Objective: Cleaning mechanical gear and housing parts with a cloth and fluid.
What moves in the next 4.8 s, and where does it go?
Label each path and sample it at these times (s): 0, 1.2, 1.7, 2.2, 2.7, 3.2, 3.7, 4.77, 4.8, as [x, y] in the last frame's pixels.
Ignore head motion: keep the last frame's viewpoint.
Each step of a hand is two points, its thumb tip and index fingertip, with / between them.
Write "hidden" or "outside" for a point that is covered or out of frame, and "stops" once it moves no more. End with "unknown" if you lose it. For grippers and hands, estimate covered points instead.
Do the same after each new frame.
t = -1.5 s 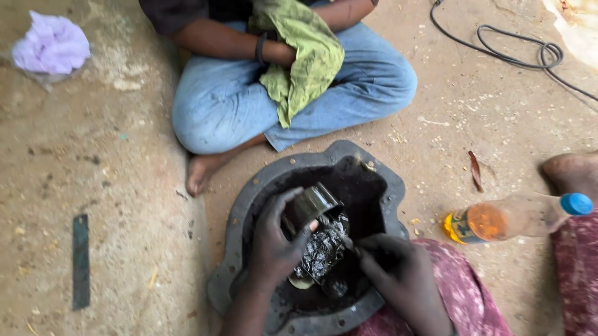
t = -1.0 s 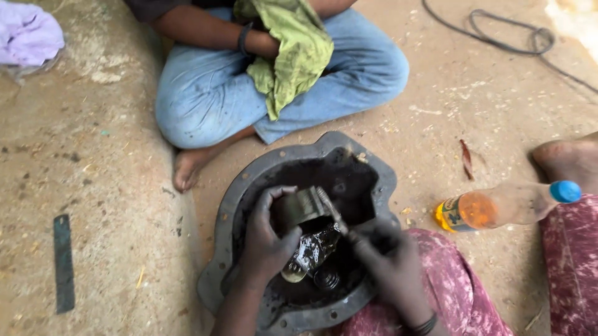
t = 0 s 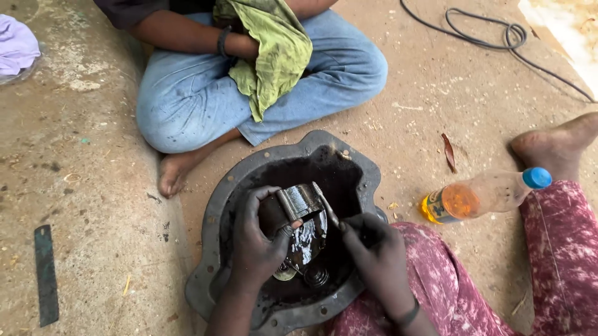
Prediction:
small cleaning brush: [330, 211] [333, 209] [320, 233] [314, 213] [324, 221] [310, 246] [312, 239] [327, 212] [326, 213]
left hand: [301, 220]/[276, 191] [306, 221]/[290, 188] [308, 224]/[293, 192] [307, 222]/[295, 189] [311, 231]/[286, 201] [295, 230]/[280, 190] [305, 227]/[282, 192] [301, 223]/[286, 192] [303, 222]/[287, 192]
right hand: [346, 230]/[346, 224] [348, 228]/[349, 222] [330, 245]/[330, 238] [324, 244]/[330, 226] [338, 243]/[337, 232] [335, 249]/[336, 240] [321, 246]/[324, 236] [339, 234]/[341, 222] [335, 234]/[338, 223]

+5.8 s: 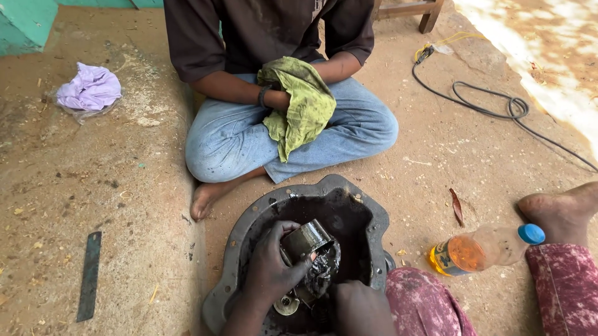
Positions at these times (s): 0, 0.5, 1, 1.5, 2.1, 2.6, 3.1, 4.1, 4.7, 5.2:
round perforated metal housing: [306, 243] [307, 238] [314, 251] [313, 249] [310, 250] [310, 248] [311, 249] [311, 252] [301, 245] [305, 248]
small cleaning brush: [326, 287] [355, 256] [340, 256] [339, 263] [340, 259] [327, 264] [327, 281] [334, 284] [358, 273] [332, 258]
left hand: [311, 257]/[298, 229] [323, 261]/[295, 219] [305, 272]/[311, 232] [323, 267]/[306, 234] [314, 265]/[306, 233] [317, 264]/[308, 231] [318, 263]/[306, 231] [321, 266]/[307, 236] [305, 256]/[287, 224] [306, 257]/[294, 226]
right hand: [353, 296]/[360, 290] [375, 276]/[379, 277] [355, 278]/[355, 273] [343, 280]/[346, 273] [354, 279]/[355, 273] [348, 294]/[346, 283] [338, 303]/[339, 299] [342, 298]/[343, 290] [370, 300]/[368, 285] [345, 278]/[345, 263]

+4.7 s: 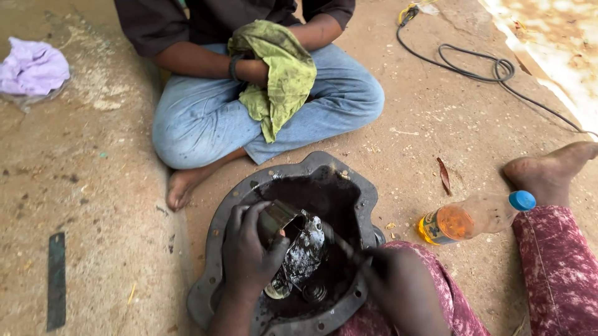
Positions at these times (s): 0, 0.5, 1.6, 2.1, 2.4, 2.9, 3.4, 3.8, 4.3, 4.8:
round perforated metal housing: [280, 224] [285, 227] [287, 224] [289, 228] [289, 237] [293, 247] [293, 245] stops
small cleaning brush: [342, 245] [314, 234] [316, 256] [318, 259] [319, 261] [322, 264] [312, 244] [305, 239] [310, 241] [311, 233]
left hand: [286, 235]/[264, 204] [287, 237]/[272, 205] [284, 218]/[278, 203] [292, 226]/[277, 206] [294, 242]/[275, 206] [297, 277]/[283, 211] [292, 282]/[285, 201] [298, 273]/[275, 201] [297, 281]/[275, 206] [295, 281]/[277, 206]
right hand: [356, 270]/[353, 255] [329, 252]/[328, 237] [332, 290]/[326, 274] unknown

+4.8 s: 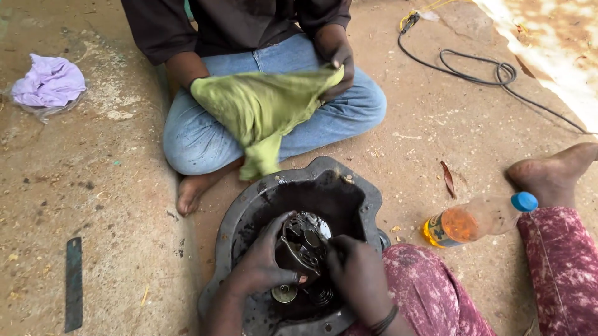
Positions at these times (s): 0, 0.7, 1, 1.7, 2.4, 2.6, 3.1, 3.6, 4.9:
round perforated metal housing: [301, 245] [303, 240] [304, 244] [300, 249] [298, 257] [297, 251] [297, 253] stops
small cleaning brush: [320, 237] [313, 232] [320, 237] [312, 266] [325, 287] [357, 260] [318, 270] [315, 245] [335, 271]
left hand: [305, 283]/[288, 210] [304, 284]/[295, 209] [303, 286]/[295, 204] [302, 286]/[290, 203] [291, 239]/[286, 220] [287, 233]/[284, 217] [285, 232]/[284, 219] [282, 226]/[286, 219] [279, 229]/[283, 217]
right hand: [328, 255]/[329, 244] [324, 257]/[326, 249] [324, 255]/[330, 253] [339, 294]/[335, 271] [357, 264]/[364, 257] [375, 281]/[375, 268] [337, 298]/[334, 280] [319, 264]/[320, 255] [344, 295]/[337, 276]

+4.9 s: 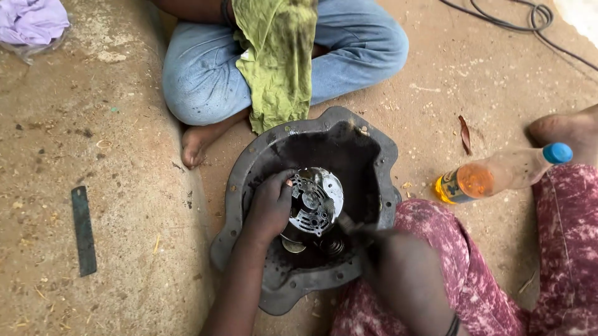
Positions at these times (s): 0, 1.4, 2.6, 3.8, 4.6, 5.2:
small cleaning brush: [346, 224] [345, 224] [339, 214] [334, 204] [353, 236] [320, 225]
right hand: [354, 246]/[348, 228] [358, 256]/[358, 237] [353, 253]/[344, 228] [345, 231]/[343, 214] [370, 249]/[371, 240] [336, 253]/[336, 233]

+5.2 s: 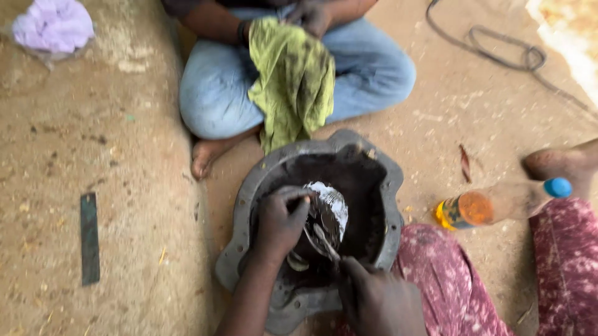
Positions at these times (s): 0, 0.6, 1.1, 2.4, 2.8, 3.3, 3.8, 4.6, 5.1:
small cleaning brush: [328, 246] [332, 231] [368, 238] [343, 248] [335, 230] [344, 235] [341, 258] [331, 233] [327, 232]
left hand: [306, 198]/[310, 190] [308, 205]/[313, 198] [313, 206]/[313, 200] [312, 209]/[315, 192] [318, 216]/[324, 200] [316, 214]/[322, 200] [313, 212]/[318, 199] [301, 205]/[309, 194] [295, 208]/[311, 194]
right hand: [343, 276]/[344, 255] [346, 268]/[347, 251] [375, 261]/[372, 253] [363, 276]/[357, 260] [344, 254]/[344, 244] [356, 260]/[355, 248] [369, 279]/[361, 265] [350, 253]/[350, 239] [340, 249]/[342, 241]

